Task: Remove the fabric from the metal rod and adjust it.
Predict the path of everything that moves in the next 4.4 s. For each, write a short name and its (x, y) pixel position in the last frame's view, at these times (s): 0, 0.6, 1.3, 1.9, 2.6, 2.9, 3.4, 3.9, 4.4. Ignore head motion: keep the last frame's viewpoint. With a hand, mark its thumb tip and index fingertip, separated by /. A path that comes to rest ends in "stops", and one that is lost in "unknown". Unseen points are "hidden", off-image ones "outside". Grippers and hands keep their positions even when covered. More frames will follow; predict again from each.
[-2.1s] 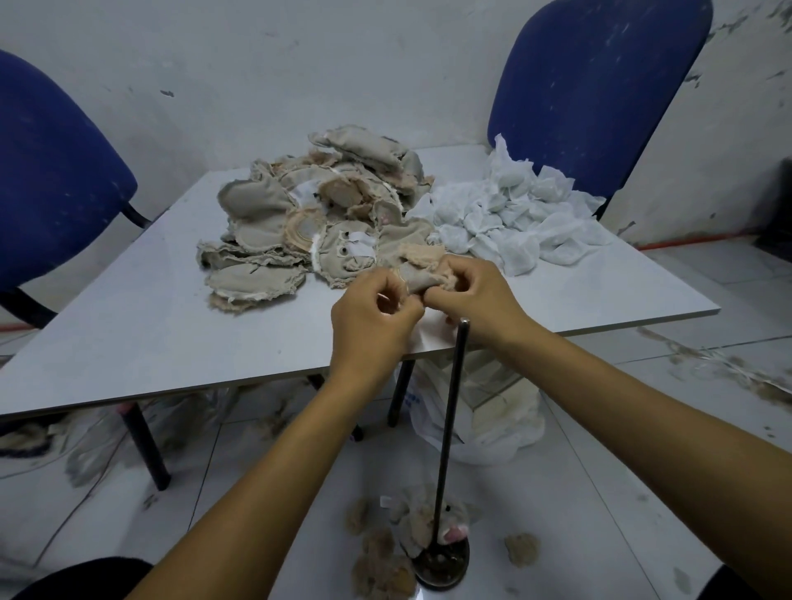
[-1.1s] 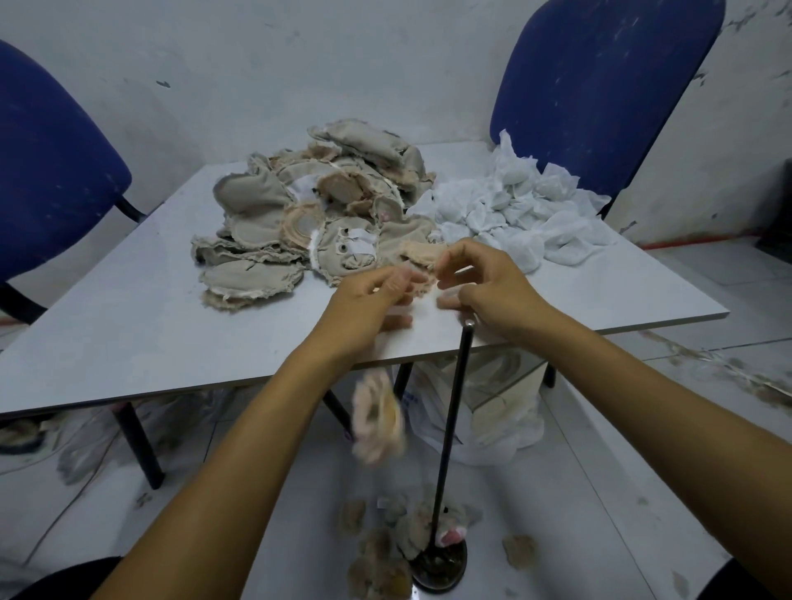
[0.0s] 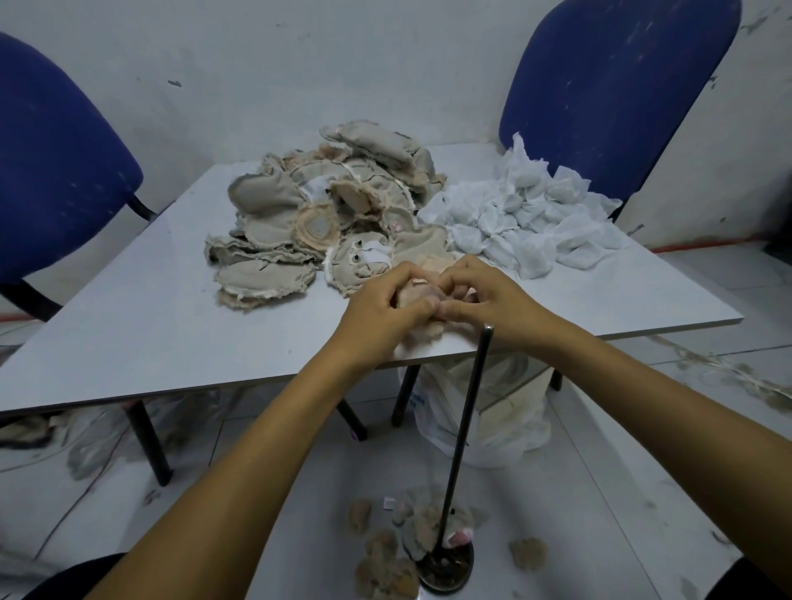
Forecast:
small tan plush piece with orange center: (421, 306) (427, 284) (425, 306) hidden hidden hidden hidden hidden hidden
small tan furry plush piece: (436, 264) (436, 264) (436, 264) (433, 303) (442, 297) (439, 293) (439, 295) hidden hidden
grey plush toy skin with pink hat: (384, 256) (384, 256) (384, 256) (384, 256) (384, 256) (384, 256) (384, 256) (407, 268) (458, 241)
left hand: (436, 302)/(438, 292) (405, 299)/(391, 313) (424, 286)/(424, 283) (435, 293)/(441, 279) (436, 308)/(433, 301) (442, 304)/(427, 304) (423, 268)/(418, 277) (369, 282)/(369, 264) (391, 260)/(385, 200)
right hand: (425, 309)/(429, 307) (425, 306)/(436, 302) (443, 309)/(436, 286) (435, 301)/(438, 290) (436, 270)/(454, 295) (437, 244)/(459, 301) (448, 298)/(463, 284) (435, 308)/(413, 268) (477, 230)/(463, 234)

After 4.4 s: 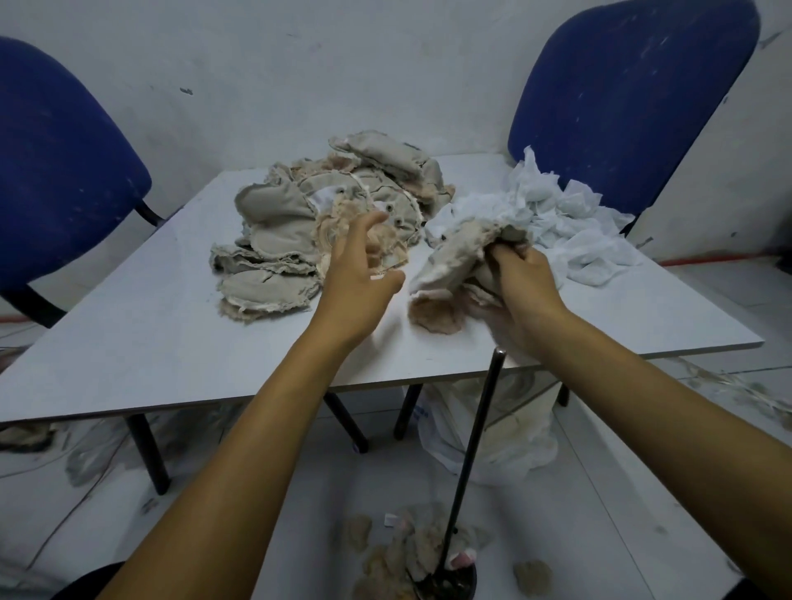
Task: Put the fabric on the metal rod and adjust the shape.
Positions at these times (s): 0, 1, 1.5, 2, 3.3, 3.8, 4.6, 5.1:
small tan furry plush piece: (436, 313) (442, 308) (441, 325) (416, 319) hidden hidden hidden hidden
grey plush toy skin with pink hat: (468, 257) (488, 262) (488, 262) (488, 262) (456, 294) (447, 337) (462, 345) (466, 365)
left hand: (398, 274)/(394, 213) (424, 286)/(418, 283) (437, 321)/(445, 307) (423, 275)/(411, 307) (428, 305)/(442, 285) (429, 330)/(439, 276) (468, 340)/(456, 335) (472, 360)/(444, 345)
right hand: (487, 245)/(473, 249) (431, 281)/(421, 267) (436, 305)/(424, 314) (420, 330)/(420, 340) (461, 305)/(444, 281) (452, 331)/(425, 316) (467, 370)/(476, 357) (484, 364)/(477, 363)

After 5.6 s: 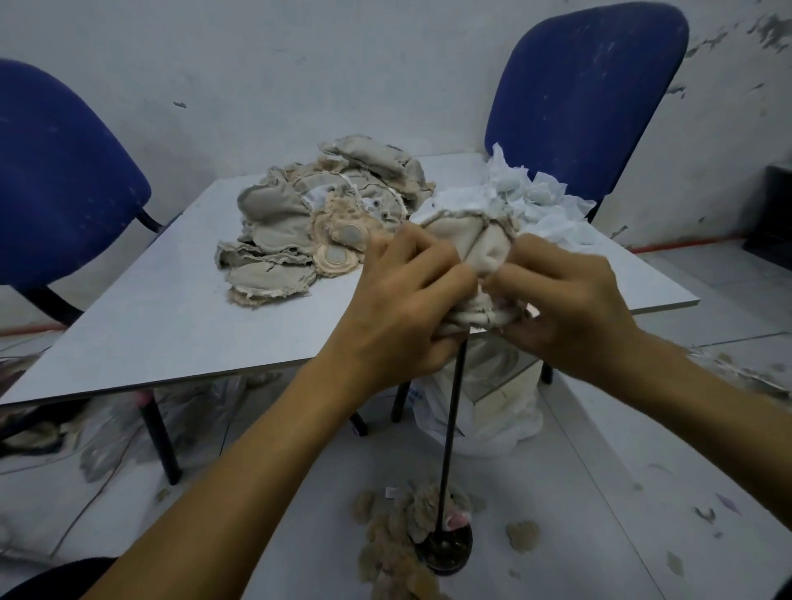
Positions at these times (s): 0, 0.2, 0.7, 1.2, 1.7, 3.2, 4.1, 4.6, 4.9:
grey plush toy skin with pink hat: (471, 270) (469, 279) (459, 311) (469, 350) (451, 258) (464, 248) (456, 278) stops
left hand: (467, 300)/(455, 290) (466, 313)/(453, 305) (455, 358)/(449, 342) (451, 373)/(441, 368) (444, 261)/(421, 269) (455, 313)/(440, 299) (461, 281)/(439, 274) (454, 263)/(443, 274) (462, 291)/(442, 283)
right hand: (475, 286)/(498, 293) (487, 299)/(497, 299) (478, 343)/(476, 326) (469, 377)/(485, 363) (457, 275)/(467, 273) (490, 317)/(470, 293) (454, 262)/(464, 271) (454, 273)/(471, 283) (456, 279)/(463, 288)

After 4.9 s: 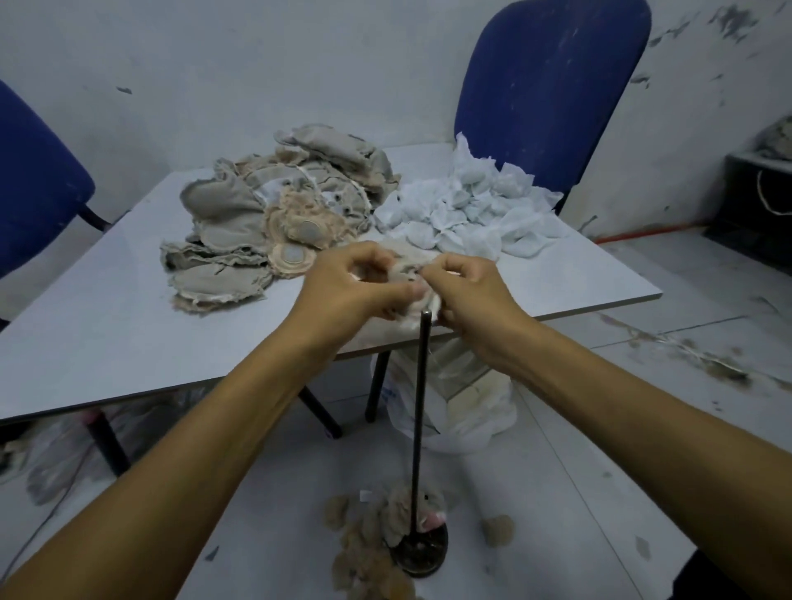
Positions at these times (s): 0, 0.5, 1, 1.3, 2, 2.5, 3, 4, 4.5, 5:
grey plush toy skin with pink hat: (411, 285) (404, 279) (401, 286) (409, 280) (386, 273) (393, 282) (395, 279) (403, 281) (435, 283) (428, 290)
left hand: (420, 293)/(397, 286) (405, 281)/(392, 289) (397, 289)/(381, 294) (403, 294)/(399, 302) (374, 267)/(363, 279) (399, 303)/(393, 278) (409, 292)/(384, 256) (333, 309)/(364, 266) (381, 300)/(395, 235) (420, 267)/(411, 252)
right hand: (415, 280)/(422, 289) (411, 299)/(425, 307) (408, 309)/(405, 305) (408, 294)/(426, 306) (387, 287)/(397, 299) (410, 281)/(421, 298) (418, 282)/(416, 274) (461, 240)/(458, 242) (505, 206)/(487, 207) (457, 178)/(467, 171)

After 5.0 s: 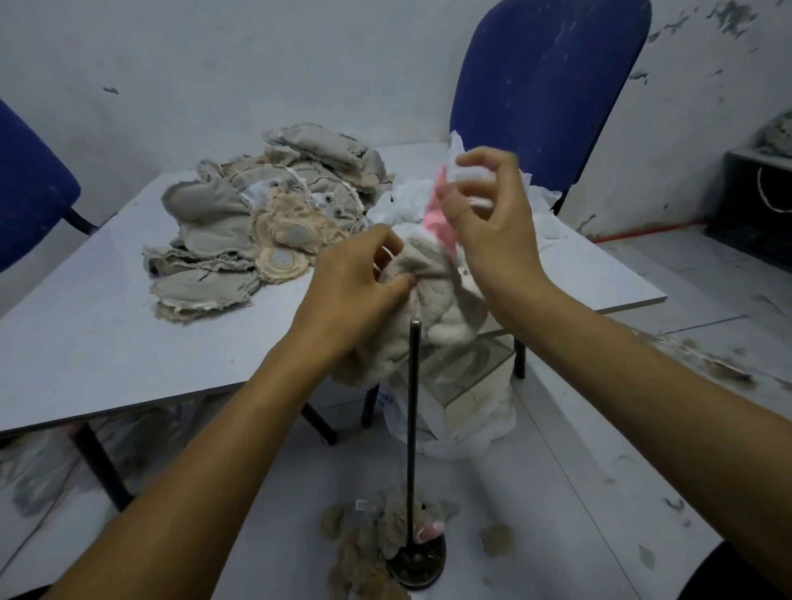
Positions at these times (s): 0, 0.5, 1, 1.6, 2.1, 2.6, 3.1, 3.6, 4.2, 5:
grey plush toy skin with pink hat: (421, 297) (397, 299) (407, 306) (400, 318) (400, 351) (424, 348) (415, 349) (407, 370) (399, 379) (402, 383)
left hand: (412, 273)/(403, 257) (386, 293)/(379, 284) (407, 323)/(397, 320) (396, 360)/(388, 323) (388, 396)/(379, 390) (413, 373)/(417, 322) (414, 377)/(412, 316) (399, 374)/(404, 372) (379, 354)/(361, 378) (396, 370)/(390, 391)
right hand: (450, 178)/(461, 171) (399, 295)/(410, 284) (410, 314)/(424, 283) (432, 333)/(441, 313) (427, 380)/(422, 377) (455, 356)/(461, 314) (430, 336)/(443, 306) (418, 381)/(431, 352) (422, 367)/(456, 387) (416, 379)/(441, 394)

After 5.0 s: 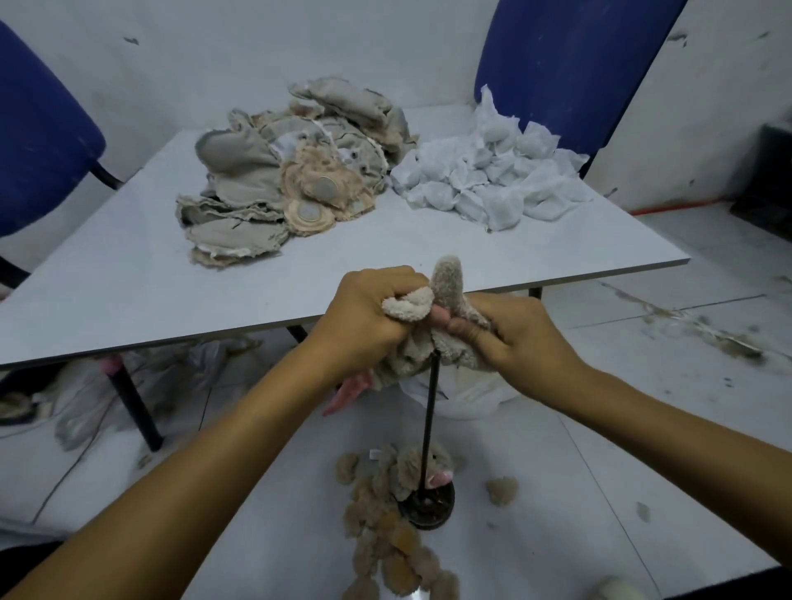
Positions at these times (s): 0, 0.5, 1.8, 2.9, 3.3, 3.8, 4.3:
grey plush toy skin with pink hat: (431, 324) (436, 280) (439, 299) (436, 295) (435, 327) (436, 305) (439, 264)
left hand: (425, 312)/(421, 328) (453, 296)/(470, 238) (430, 288)/(422, 266) (421, 278)/(426, 246) (421, 344)/(418, 331) (440, 290)/(427, 288) (434, 224)/(418, 218)
right hand: (444, 321)/(466, 336) (446, 249)/(470, 200) (454, 308)/(458, 286) (457, 280)/(458, 267) (436, 332)/(479, 325) (450, 290)/(469, 293) (476, 258)/(468, 209)

